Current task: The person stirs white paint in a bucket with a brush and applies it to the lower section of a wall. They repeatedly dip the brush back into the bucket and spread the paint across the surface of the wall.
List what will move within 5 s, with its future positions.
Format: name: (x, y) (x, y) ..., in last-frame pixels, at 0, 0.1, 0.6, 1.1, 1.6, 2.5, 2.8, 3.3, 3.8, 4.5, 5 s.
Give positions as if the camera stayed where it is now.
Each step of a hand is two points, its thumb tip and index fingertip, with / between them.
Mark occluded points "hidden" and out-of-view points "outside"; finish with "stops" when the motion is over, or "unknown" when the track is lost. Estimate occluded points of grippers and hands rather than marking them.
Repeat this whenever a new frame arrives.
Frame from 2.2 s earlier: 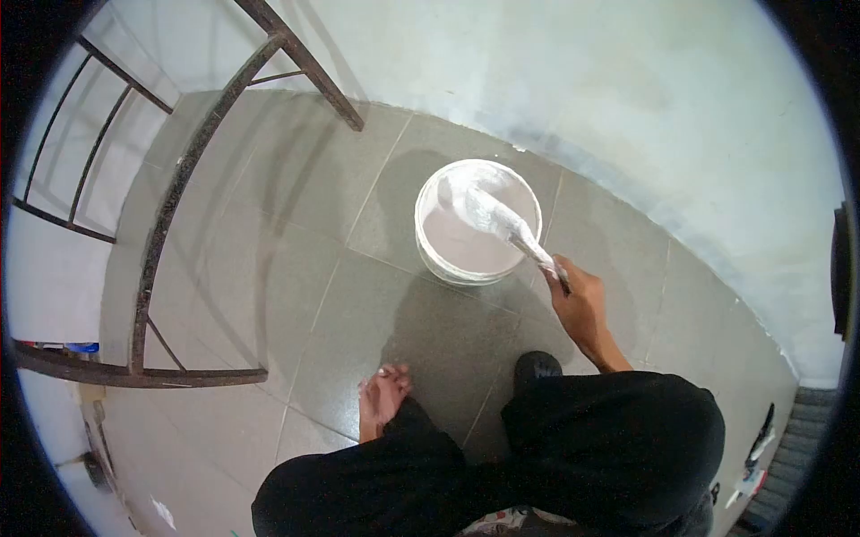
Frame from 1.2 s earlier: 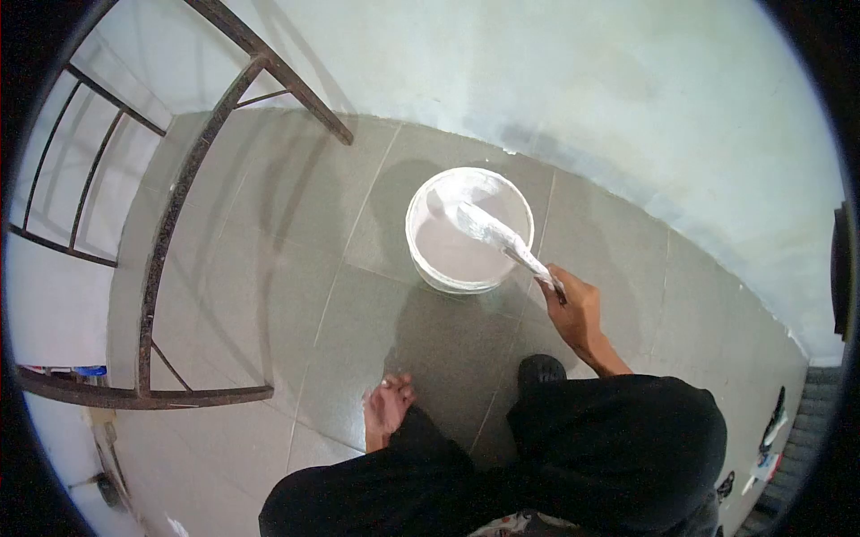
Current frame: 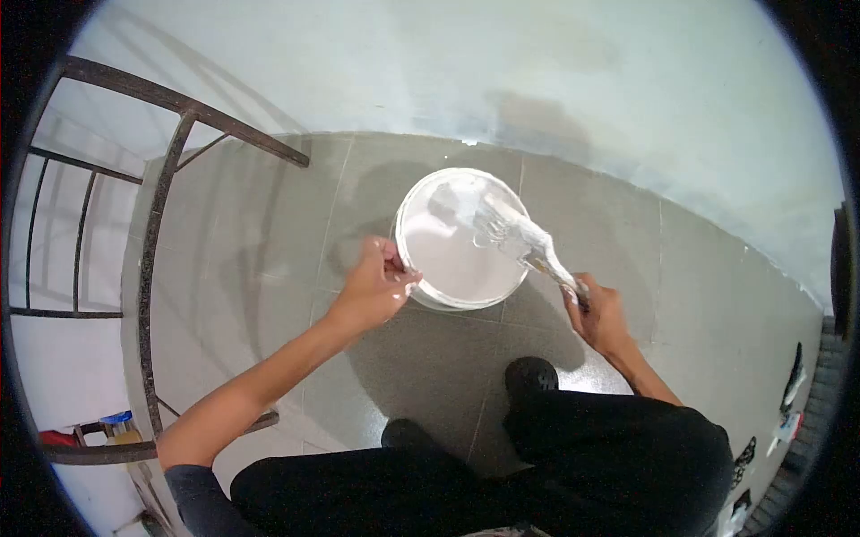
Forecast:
white plastic paint bucket: (461, 238) (467, 232) (489, 229) (491, 220) (473, 210) (445, 233) (419, 257) (408, 262) stops
wide paint brush: (529, 244) (540, 248) (546, 250) (559, 237) (564, 179) (504, 156) (515, 149) (541, 77) (505, 162) (530, 148) (548, 89)
left hand: (416, 270)/(399, 250) (422, 260)/(407, 241) (458, 223)/(444, 194) (460, 215)/(451, 183) (430, 208)/(411, 185) (388, 249)/(379, 238) (360, 273)/(355, 259) (349, 285)/(345, 269) stops
right hand: (564, 293)/(571, 280) (570, 297)/(575, 285) (576, 290)/(583, 286) (596, 262)/(601, 284) (597, 218)/(592, 237) (510, 167)/(508, 168) (516, 155)/(509, 168) (559, 107)/(550, 125) (508, 175)/(500, 189) (532, 158)/(522, 167) (555, 138)/(539, 159)

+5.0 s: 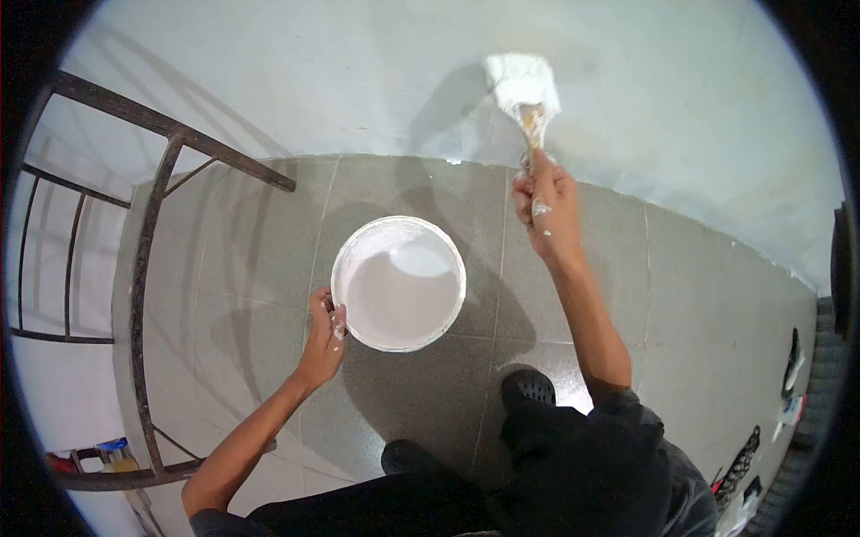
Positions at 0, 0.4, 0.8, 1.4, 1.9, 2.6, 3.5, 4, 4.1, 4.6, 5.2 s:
wide paint brush: (529, 106) (482, 176) (486, 123) (541, 201) (533, 171) (523, 137) (537, 86) (467, 166) (466, 162) (489, 26) (446, 154)
right hand: (538, 154)/(523, 175) (483, 189)/(475, 201) (496, 139)/(492, 151) (548, 222)/(543, 233) (534, 177)/(527, 188) (552, 169)/(563, 177) (569, 100)/(568, 102) (489, 183)/(489, 185) (485, 171)/(483, 173) (524, 32)/(532, 26) (466, 163)/(469, 163)

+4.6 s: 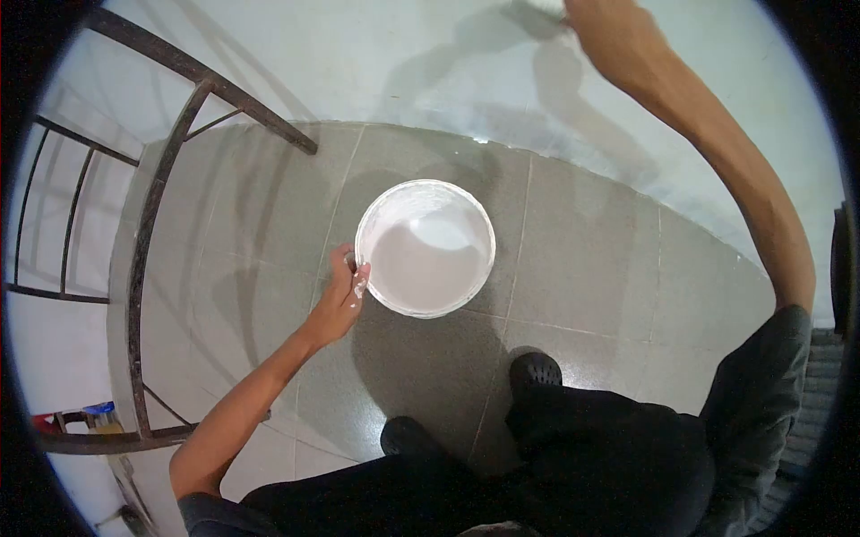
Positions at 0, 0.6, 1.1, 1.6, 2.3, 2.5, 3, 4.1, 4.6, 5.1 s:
white plastic paint bucket: (425, 248) (425, 247) (425, 248) (426, 248) (425, 248) (424, 248) (431, 252) (555, 252) (562, 249) (534, 229)
wide paint brush: (551, 9) (481, 129) (548, 14) (538, 110) (666, 79) (588, 185) (569, 156) (550, 249) (548, 245) (604, 239)
left hand: (365, 268)/(359, 253) (366, 264)/(358, 250) (365, 268)/(360, 253) (366, 268)/(359, 251) (343, 238)/(341, 251) (354, 229)/(341, 260) (364, 244)/(346, 279) (518, 241)/(499, 241) (519, 241)/(506, 234) (481, 209)/(472, 215)
right hand: (583, 20)/(589, 17) (499, 140)/(501, 141) (590, 56)/(589, 58) (560, 120)/(560, 120) (708, 134)/(708, 129) (613, 198)/(614, 203) (588, 176)/(586, 177) (588, 261)/(587, 259) (582, 258)/(584, 254) (645, 269)/(650, 262)

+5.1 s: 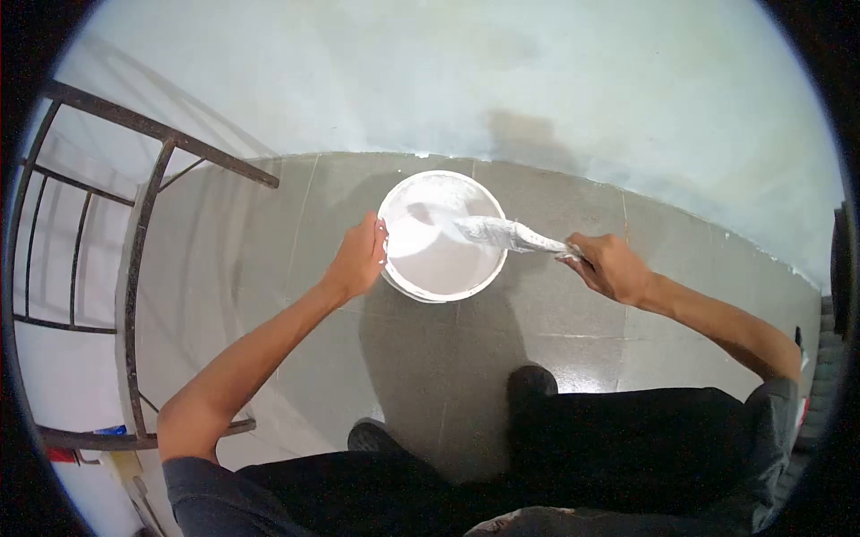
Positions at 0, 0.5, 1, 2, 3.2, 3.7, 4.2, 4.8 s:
white plastic paint bucket: (442, 236) (431, 253) (444, 250) stops
wide paint brush: (513, 236) (498, 228) (503, 223) (531, 157) (518, 82) (514, 156) (509, 158) (579, 47)
left hand: (383, 225)/(380, 231) (372, 261)/(370, 266) (386, 258)/(381, 269) (387, 257)/(386, 267) (388, 254)/(386, 266) (387, 255)/(389, 261) (387, 255)/(390, 260) (386, 255)/(389, 268)
right hand: (565, 262)/(574, 254) (549, 252)/(558, 245) (556, 247)/(563, 240) (551, 168)/(554, 167) (559, 111)/(564, 110) (539, 169)/(540, 169) (534, 170)/(535, 171) (617, 82)/(624, 83)

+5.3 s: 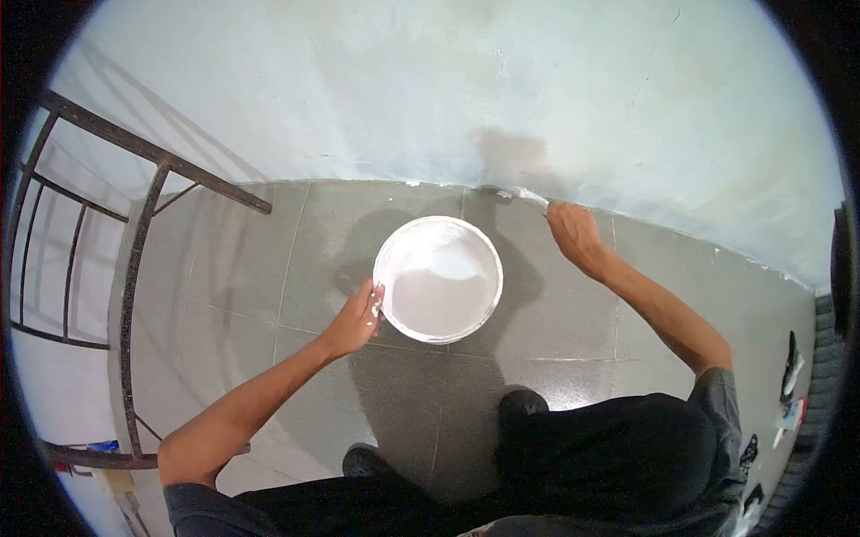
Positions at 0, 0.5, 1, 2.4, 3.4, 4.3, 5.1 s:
white plastic paint bucket: (438, 279) (437, 278) (437, 280) (437, 280) (438, 280) (517, 292) (535, 282)
wide paint brush: (531, 197) (522, 195) (565, 106) (489, 139) (503, 107) (538, 298) (515, 301)
left hand: (381, 287)/(385, 295) (381, 288)/(384, 299) (382, 287)/(385, 298) (380, 286)/(389, 290) (383, 287)/(384, 300) (482, 285)/(468, 277) (509, 273)/(497, 267)
right hand: (558, 219)/(560, 220) (538, 216)/(541, 218) (598, 127)/(604, 130) (531, 169)/(536, 168) (541, 119)/(547, 121) (550, 311)/(556, 313) (522, 316)/(525, 315)

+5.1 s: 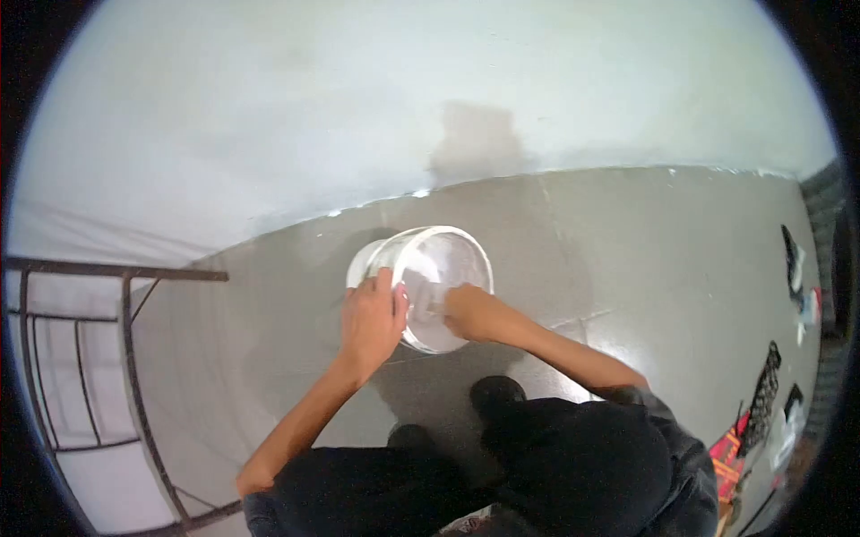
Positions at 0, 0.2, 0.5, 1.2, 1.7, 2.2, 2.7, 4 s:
white plastic paint bucket: (431, 289) (434, 288) (429, 284) (453, 289) (448, 297) (450, 292) (455, 282) (447, 285)
wide paint brush: (437, 303) (425, 284) (449, 299) (476, 308) (485, 311) (484, 296) (493, 300) (492, 300)
left hand: (402, 289)/(390, 287) (413, 289)/(402, 285) (402, 287)/(391, 280) (434, 288)/(413, 253) (409, 294)/(402, 260) (410, 283)/(408, 254) (415, 267)/(414, 243) (420, 271)/(413, 245)
right hand: (447, 316)/(452, 313) (446, 303)/(446, 298) (496, 349)/(494, 317) (508, 358)/(513, 326) (509, 356)/(518, 349) (519, 342)/(523, 326) (524, 347)/(528, 327) (515, 343)/(518, 329)

